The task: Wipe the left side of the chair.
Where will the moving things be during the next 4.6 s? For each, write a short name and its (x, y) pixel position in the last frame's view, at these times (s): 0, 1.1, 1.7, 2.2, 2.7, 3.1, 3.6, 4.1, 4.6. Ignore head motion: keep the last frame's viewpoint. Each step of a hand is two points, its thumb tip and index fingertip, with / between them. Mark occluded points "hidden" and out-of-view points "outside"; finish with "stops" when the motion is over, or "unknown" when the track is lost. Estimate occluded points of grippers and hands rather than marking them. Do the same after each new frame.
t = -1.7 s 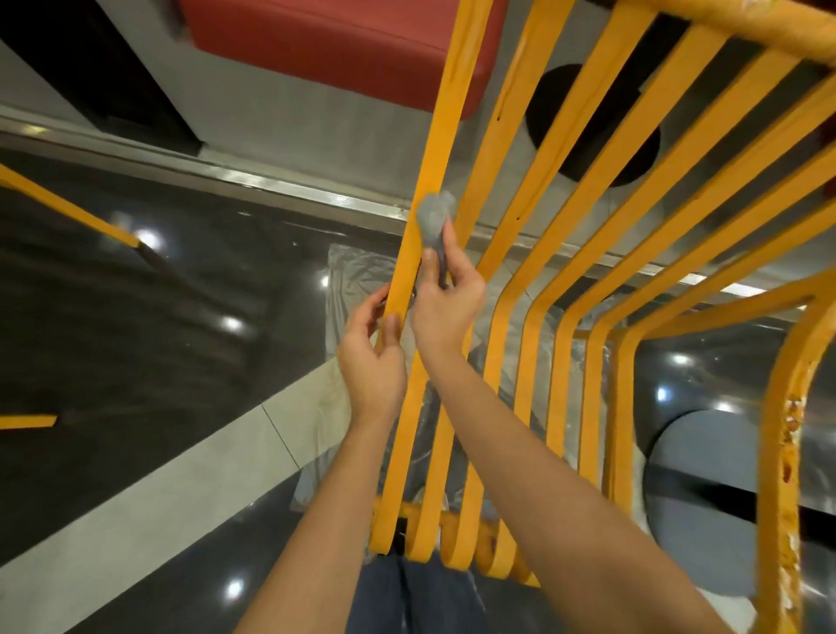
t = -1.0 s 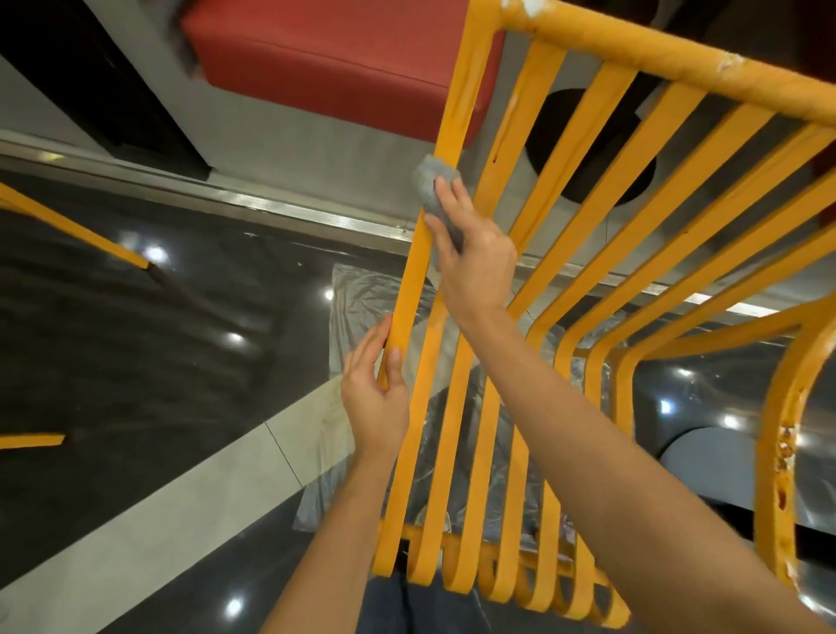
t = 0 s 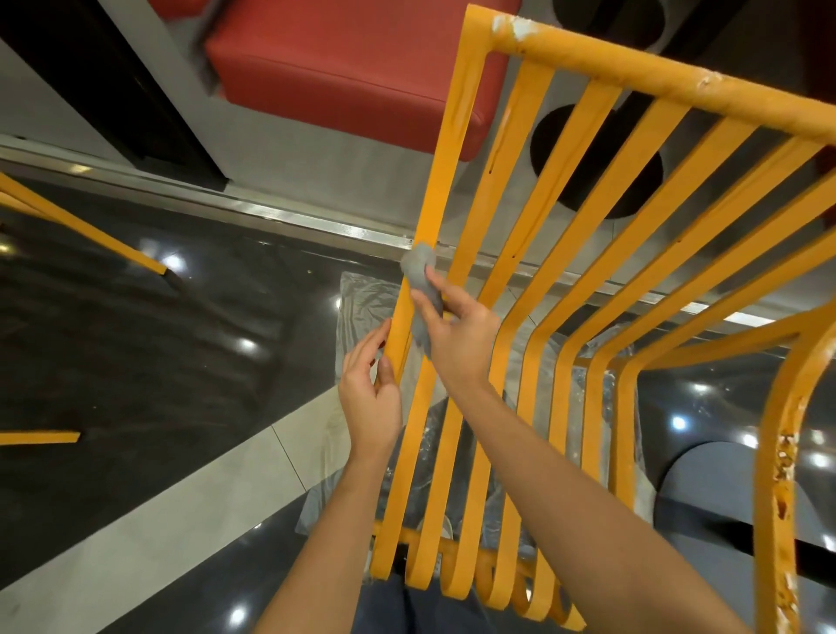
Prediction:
gray cleaning cloth: (419, 277) (417, 206) (434, 126) (452, 106) outside (528, 7) (503, 0) (487, 4) outside
left hand: (385, 354)/(388, 321) (381, 357)/(386, 321) (384, 358)/(386, 323) (385, 358)/(387, 323) (416, 129)/(418, 96) (448, 62)/(475, 59) (445, 114)/(464, 104) stops
right hand: (421, 293)/(435, 267) (426, 233)/(417, 217) (440, 154)/(437, 131) (459, 126)/(456, 107) outside outside outside (518, 30)/outside (501, 61)/(465, 25)

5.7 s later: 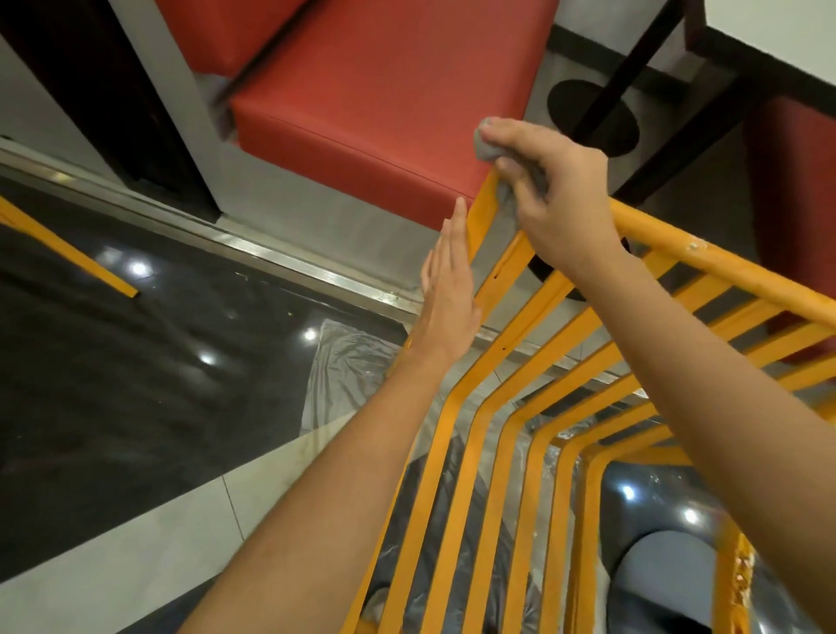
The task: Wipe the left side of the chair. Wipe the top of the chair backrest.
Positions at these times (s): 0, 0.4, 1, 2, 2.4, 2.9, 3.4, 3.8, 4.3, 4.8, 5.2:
gray cleaning cloth: (498, 150) (532, 154) (556, 179) (617, 246) (550, 346) (539, 359) (575, 355) (571, 138) (561, 191) (576, 192) (569, 179)
left hand: (466, 293)/(458, 203) (460, 298)/(460, 204) (463, 296)/(458, 208) (494, 236)/(490, 210) (514, 293)/(557, 308) (497, 293)/(535, 320) (562, 322)/(550, 367) (564, 150)/(566, 156) (553, 194)/(561, 172) (577, 169)/(542, 178) (583, 153)/(550, 181)
right hand: (506, 157)/(491, 128) (529, 90)/(514, 87) (528, 150)/(540, 163) (668, 207)/(629, 189) (650, 279)/(546, 296) (598, 335)/(566, 314) (606, 270)/(593, 219) (634, 217)/(635, 184) (621, 229)/(627, 191) (623, 251)/(624, 198) (630, 249)/(631, 191)

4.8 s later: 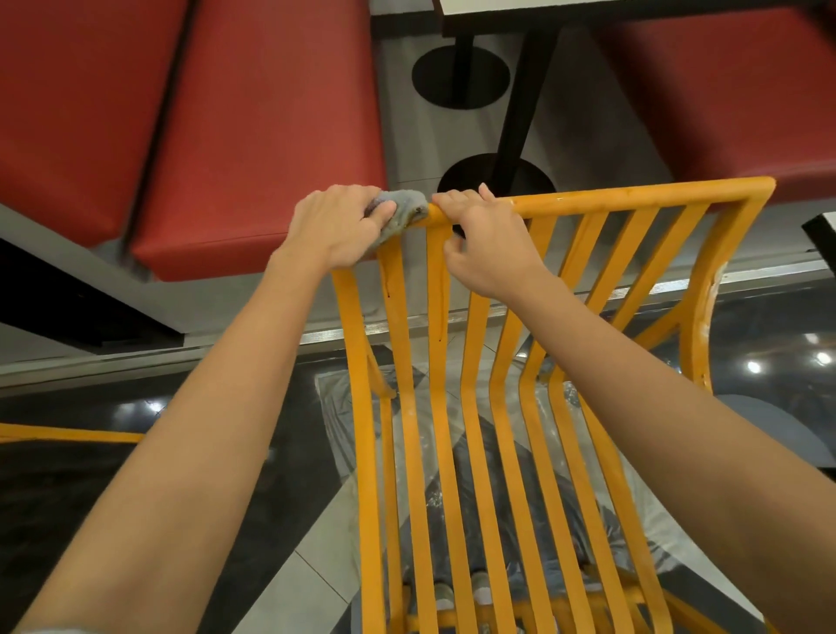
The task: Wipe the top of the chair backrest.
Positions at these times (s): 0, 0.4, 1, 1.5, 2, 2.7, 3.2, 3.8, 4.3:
gray cleaning cloth: (397, 210) (384, 205) (387, 216) (338, 218) (334, 207) (348, 312) (338, 220) (382, 217) (445, 225)
left hand: (384, 195)/(367, 212) (381, 182)/(372, 213) (383, 215)/(379, 224) (336, 234)/(322, 208) (329, 213)/(332, 203) (349, 316)/(356, 313) (334, 226)/(335, 206) (379, 220)/(364, 207) (424, 236)/(438, 187)
right hand: (454, 237)/(437, 194) (455, 234)/(436, 188) (453, 236)/(436, 188) (450, 229)/(435, 186) (447, 240)/(434, 187) (446, 239)/(436, 182) (443, 238)/(437, 184) (473, 220)/(462, 164) (463, 184)/(458, 140)

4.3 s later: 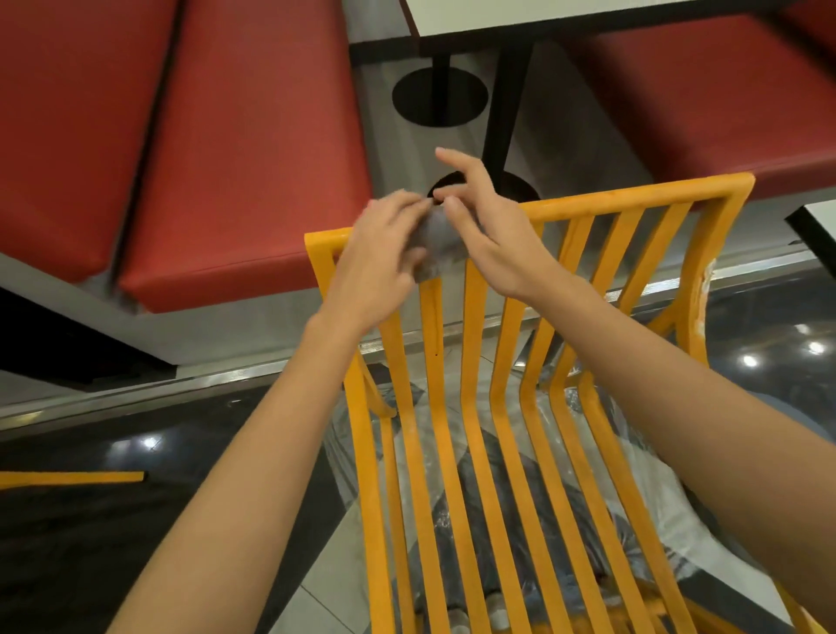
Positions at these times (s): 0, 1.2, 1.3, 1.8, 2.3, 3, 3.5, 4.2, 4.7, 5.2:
gray cleaning cloth: (436, 238) (498, 223) (499, 225) (427, 236) (422, 239) (458, 229) (451, 237) (486, 226) (431, 234) (413, 237)
left hand: (416, 250)/(427, 202) (349, 242)/(366, 222) (349, 242)/(368, 221) (328, 261)/(348, 204) (349, 242)/(366, 217) (340, 247)/(363, 218) (344, 244)/(365, 216) (347, 243)/(364, 218) (343, 245)/(365, 218) (342, 254)/(364, 218)
right hand: (451, 197)/(444, 154) (464, 226)/(451, 192) (466, 227)/(453, 193) (418, 237)/(407, 201) (388, 234)/(385, 210) (426, 191)/(443, 212) (440, 213)/(444, 216) (476, 196)/(480, 202) (402, 199)/(403, 213) (380, 205)/(385, 212)

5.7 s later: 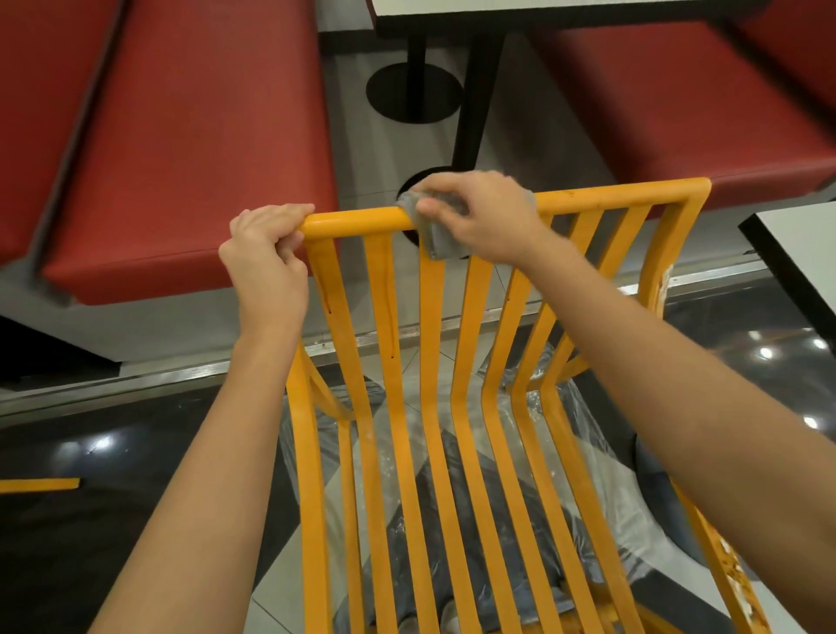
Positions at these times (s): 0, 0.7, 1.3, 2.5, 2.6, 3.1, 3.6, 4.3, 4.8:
gray cleaning cloth: (439, 224) (432, 227) (446, 227) (465, 229) (459, 230) (513, 219) (510, 216) (490, 219) (490, 216)
left hand: (282, 240)/(308, 207) (379, 214)/(386, 195) (390, 209)/(399, 195) (387, 211)/(408, 197) (387, 210)/(406, 196) (387, 207)/(406, 194) (388, 206)/(407, 193) (468, 185)/(465, 173) (460, 200)/(470, 198)
right hand: (419, 199)/(413, 189) (423, 210)/(411, 189) (436, 230)/(421, 187) (463, 224)/(443, 185) (459, 220)/(439, 186) (509, 206)/(496, 190) (507, 191)/(500, 194) (487, 197)/(480, 197) (503, 196)/(493, 195)

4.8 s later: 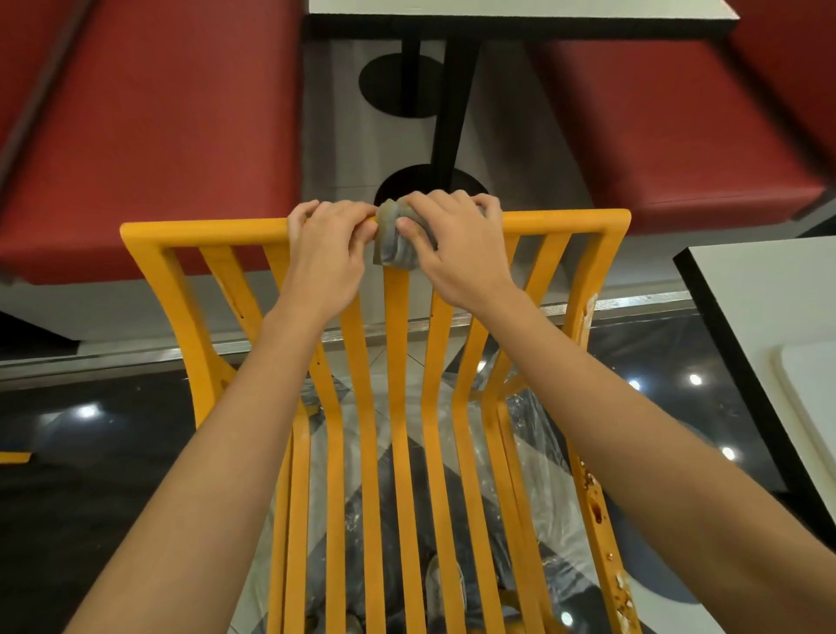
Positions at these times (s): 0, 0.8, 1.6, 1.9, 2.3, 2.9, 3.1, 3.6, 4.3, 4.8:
gray cleaning cloth: (398, 233) (479, 219) (420, 236) (436, 226) (456, 193) (307, 223) (278, 221) (288, 225) (522, 211) (494, 213)
left hand: (365, 215)/(380, 212) (364, 211)/(382, 206) (361, 211)/(376, 204) (361, 211)/(378, 201) (360, 210)/(363, 191) (237, 219)/(251, 203) (236, 222)/(256, 212) (240, 222)/(258, 210) (369, 228)/(376, 197) (364, 224)/(382, 199)
right hand: (408, 214)/(406, 211) (500, 193)/(494, 214) (425, 218)/(402, 205) (442, 194)/(438, 212) (476, 160)/(462, 178) (292, 229)/(297, 193) (268, 228)/(260, 197) (285, 231)/(276, 201) (523, 217)/(513, 194) (507, 222)/(492, 190)

